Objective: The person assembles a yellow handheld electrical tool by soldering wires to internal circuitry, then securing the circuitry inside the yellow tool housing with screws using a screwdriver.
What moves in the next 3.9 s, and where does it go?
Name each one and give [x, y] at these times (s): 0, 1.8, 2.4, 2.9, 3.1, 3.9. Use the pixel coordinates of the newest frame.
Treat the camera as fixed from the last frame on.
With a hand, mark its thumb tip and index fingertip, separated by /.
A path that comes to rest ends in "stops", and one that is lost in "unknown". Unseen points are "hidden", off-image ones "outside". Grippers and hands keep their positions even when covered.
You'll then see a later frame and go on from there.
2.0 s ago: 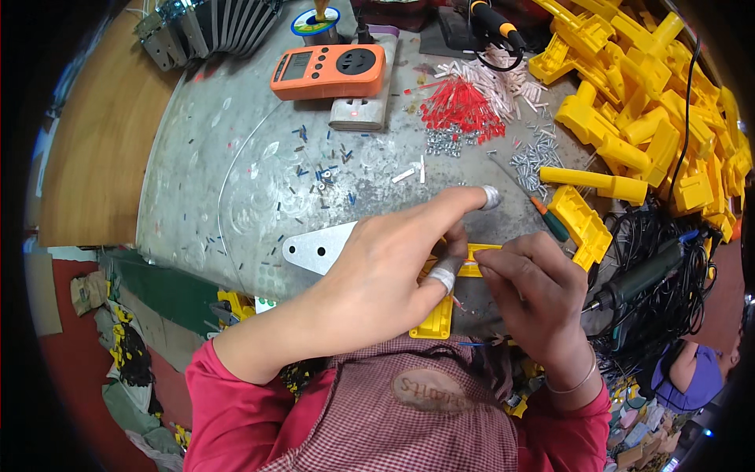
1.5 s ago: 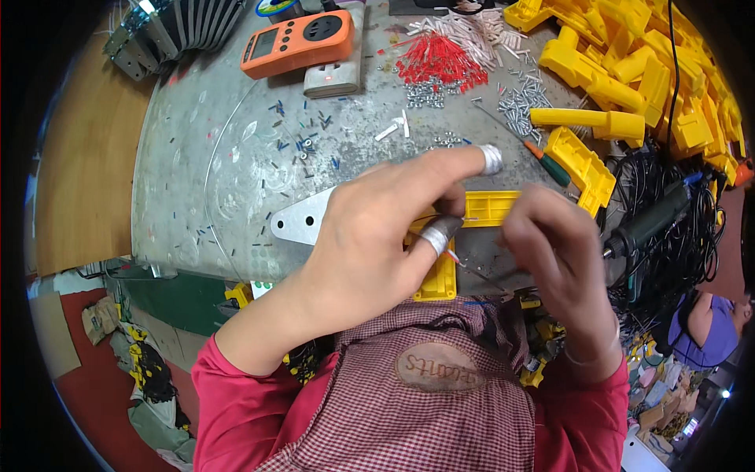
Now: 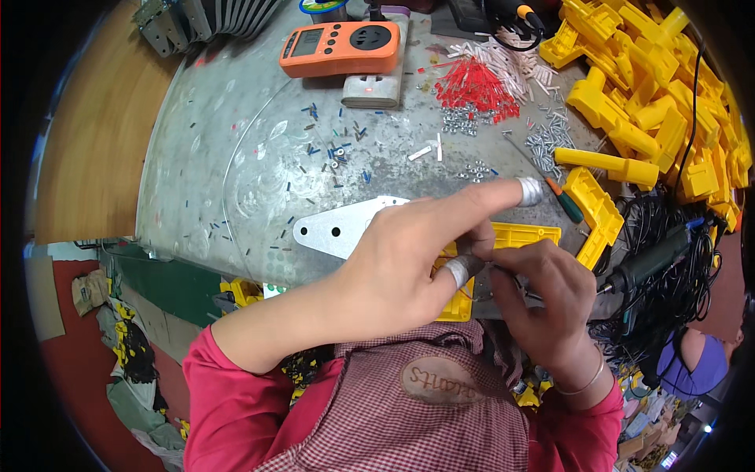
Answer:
yellow housing half with metal heating plate: [454, 289] [443, 235] [437, 244] [452, 288] stops
black and orange soldering iron: [519, 12] [519, 12] [624, 3] [651, 236] [646, 235] [659, 251]
thin solder wire: [226, 183] [226, 183] [250, 167] [274, 156] [279, 154] [279, 151]
left hand: [461, 269]/[520, 197] [217, 284]/[220, 251] [367, 247]/[388, 230] [432, 252]/[485, 213] [441, 252]/[493, 214] [427, 257]/[493, 212]
right hand: [497, 269]/[504, 254] [565, 229]/[567, 212] outside [691, 210]/[658, 213] [688, 206]/[656, 202] [699, 224]/[667, 215]

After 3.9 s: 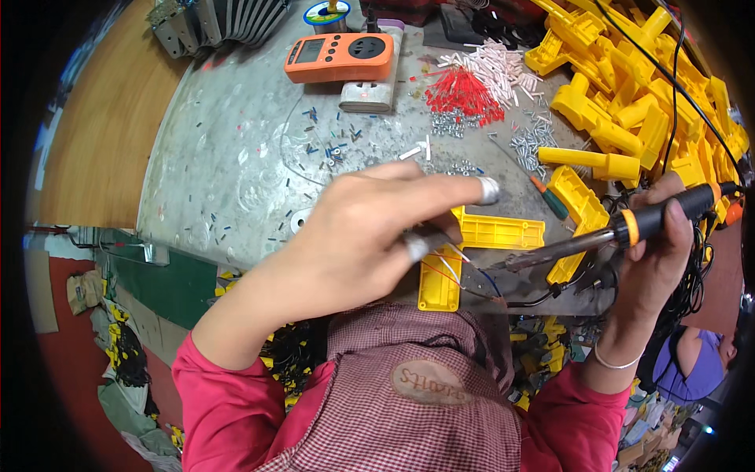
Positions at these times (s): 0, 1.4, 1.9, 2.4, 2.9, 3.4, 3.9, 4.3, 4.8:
yellow housing half with metal heating plate: [441, 262] [441, 262] [441, 262] [441, 262] [441, 262] [433, 266] [438, 289] [482, 233] [443, 230]
black and orange soldering iron: [637, 224] [648, 229] [527, 2] [471, 67] stops
green and orange screwdriver: [543, 189] [543, 189] [543, 189] [543, 189] [543, 189] [543, 189] [543, 189] [543, 189] [561, 185]
black power cord: [554, 290] [554, 290] [543, 298] [533, 305] [520, 274] [518, 278] [532, 280] [542, 281] [553, 282]
thin solder wire: [283, 144] [238, 166] [235, 152] stops
left hand: [415, 239]/[475, 193] [428, 280]/[435, 238] [455, 294]/[472, 278] [433, 282]/[460, 264] [430, 274]/[445, 256] [443, 251]/[454, 212] [451, 263]/[464, 230] [449, 292]/[464, 279] [429, 267]/[432, 255]
right hand: [677, 200]/[646, 198] [693, 203]/[666, 201] [506, 2]/outside [497, 299]/[506, 284] [469, 282]/[476, 275] [471, 291]/[476, 282] [474, 267]/[472, 263] [465, 322]/[469, 300] [566, 203]/[574, 186]

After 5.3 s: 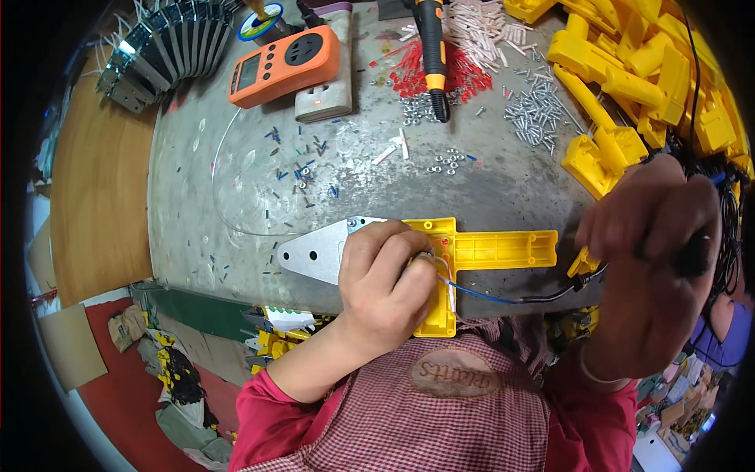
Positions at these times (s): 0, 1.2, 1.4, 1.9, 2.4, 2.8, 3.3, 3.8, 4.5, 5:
yellow housing half with metal heating plate: [431, 240] [379, 188] [379, 188] [403, 250] [402, 247] [396, 250] [398, 247] [398, 249] [398, 248] [395, 243]
green and orange screwdriver: [690, 254] [608, 328] [593, 337] [476, 53] stops
black power cord: [578, 283] [578, 283] [578, 283] [578, 283] [578, 283] [578, 296] [550, 250] [550, 256] [587, 263] [587, 263]
left hand: [415, 271]/[421, 266] [604, 283]/[607, 286] [566, 289]/[583, 232] [448, 344]/[461, 287] [441, 320]/[449, 280] [424, 300]/[447, 270] [434, 298]/[461, 267] [431, 309]/[457, 269] [431, 311]/[464, 264] [431, 311]/[459, 260]
right hand: [685, 268]/[646, 251] [554, 154]/[505, 190] [610, 330]/[541, 316] [501, 261]/[475, 246] [553, 281]/[532, 258] [573, 303]/[578, 281] [557, 263]/[563, 246] [554, 261]/[559, 252] unknown

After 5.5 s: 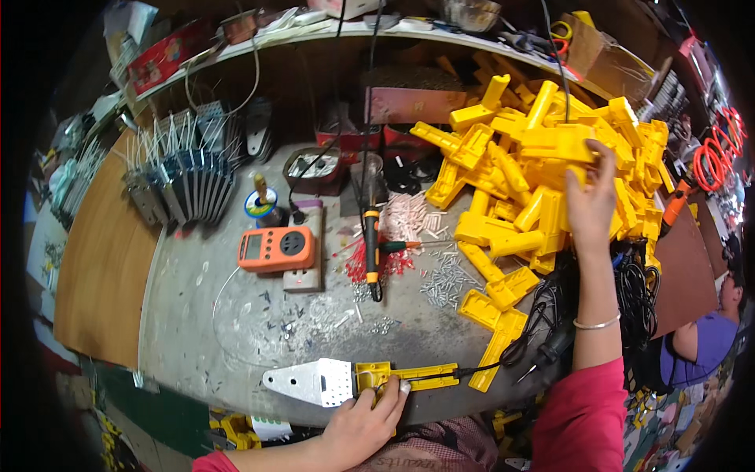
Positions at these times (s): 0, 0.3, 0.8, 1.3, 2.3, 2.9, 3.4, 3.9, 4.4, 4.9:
yellow housing cover: [560, 151] [579, 290] hidden hidden [464, 441] [524, 362] [483, 369] [387, 386] [385, 384] [395, 383]
left hand: [386, 417]/[403, 387] [383, 418]/[398, 389] [385, 424]/[396, 396] [375, 409]/[393, 383] [374, 405]/[391, 379] [382, 413]/[400, 379] [389, 413]/[394, 389] [389, 451]/[390, 438] [384, 437]/[391, 417] [391, 425]/[400, 412]
right hand: [571, 172]/[590, 144] [580, 272]/[519, 226] [432, 369]/[424, 369] [457, 449]/[453, 442] [462, 442]/[454, 414] [476, 341]/[471, 335] [429, 359]/[441, 355] [411, 392]/[401, 365] [399, 366]/[414, 368] [437, 294]/[428, 279]

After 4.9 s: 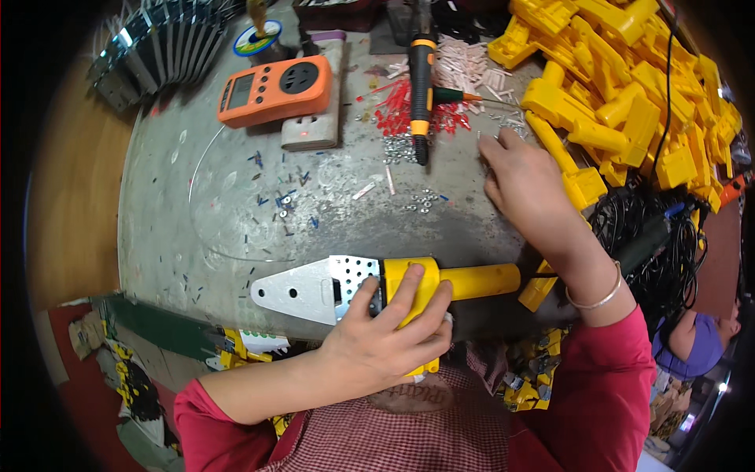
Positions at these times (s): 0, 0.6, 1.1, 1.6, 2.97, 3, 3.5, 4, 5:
yellow housing half with metal heating plate: [375, 278] [393, 282] [384, 284] [382, 284] [341, 286] [342, 286] [335, 286] [392, 306] [392, 306]
yellow housing cover: [431, 286] [448, 290] [436, 298] [432, 294] [443, 298] stops
small bunch of silver screws: [495, 144] [495, 180] [433, 263] [456, 267] [516, 282] stops
left hand: [419, 344]/[434, 329] [433, 347]/[449, 330] [436, 355]/[457, 331] [439, 359]/[453, 339] [445, 350]/[443, 261] [444, 350]/[441, 261] [440, 350]/[436, 259] [442, 187]/[468, 161] [454, 183]/[476, 153]
right hand: [497, 174]/[489, 152] [499, 176]/[499, 166] [440, 270]/[428, 258] [438, 270]/[431, 263] [522, 307]/[512, 284] [520, 312]/[510, 287] [509, 297]/[518, 256] [481, 195]/[476, 186] [457, 361]/[463, 357]

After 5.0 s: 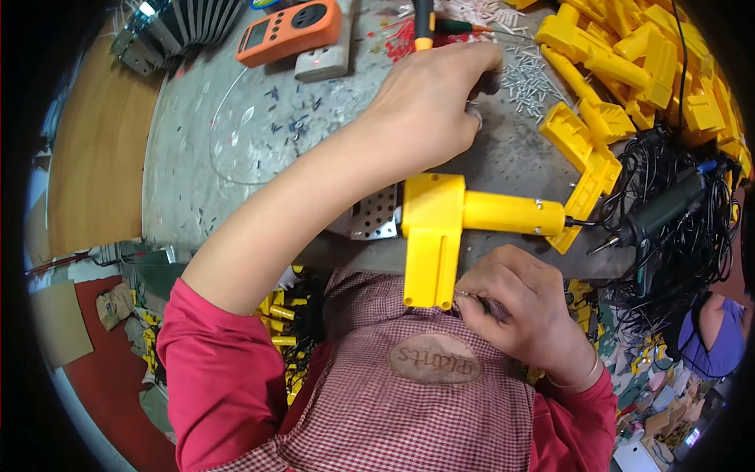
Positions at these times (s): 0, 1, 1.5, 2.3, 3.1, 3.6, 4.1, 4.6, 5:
yellow housing cover: [454, 217] [454, 217] [452, 218] [403, 200] [408, 200] [424, 214] [416, 208] [429, 212] [466, 207]
dark electric screwdriver: [663, 206] [663, 206] [663, 206] [663, 206] [691, 232] [679, 219] [663, 259] [640, 257] [669, 230]
left hand: [464, 103]/[483, 72] [406, 322]/[417, 292] [394, 325]/[433, 285] [496, 244]/[539, 199] [500, 232]/[522, 198] [505, 238]/[525, 211] [500, 238]/[524, 200] [505, 229]/[527, 199] [485, 280]/[517, 242]
right hand: [468, 299]/[473, 291] [540, 206]/[546, 196] [455, 162]/[478, 142] [640, 223]/[674, 219] [741, 252]/[729, 163] [704, 294]/[661, 159] [698, 375]/[708, 216] [678, 276]/[674, 242] [706, 329]/[682, 125]

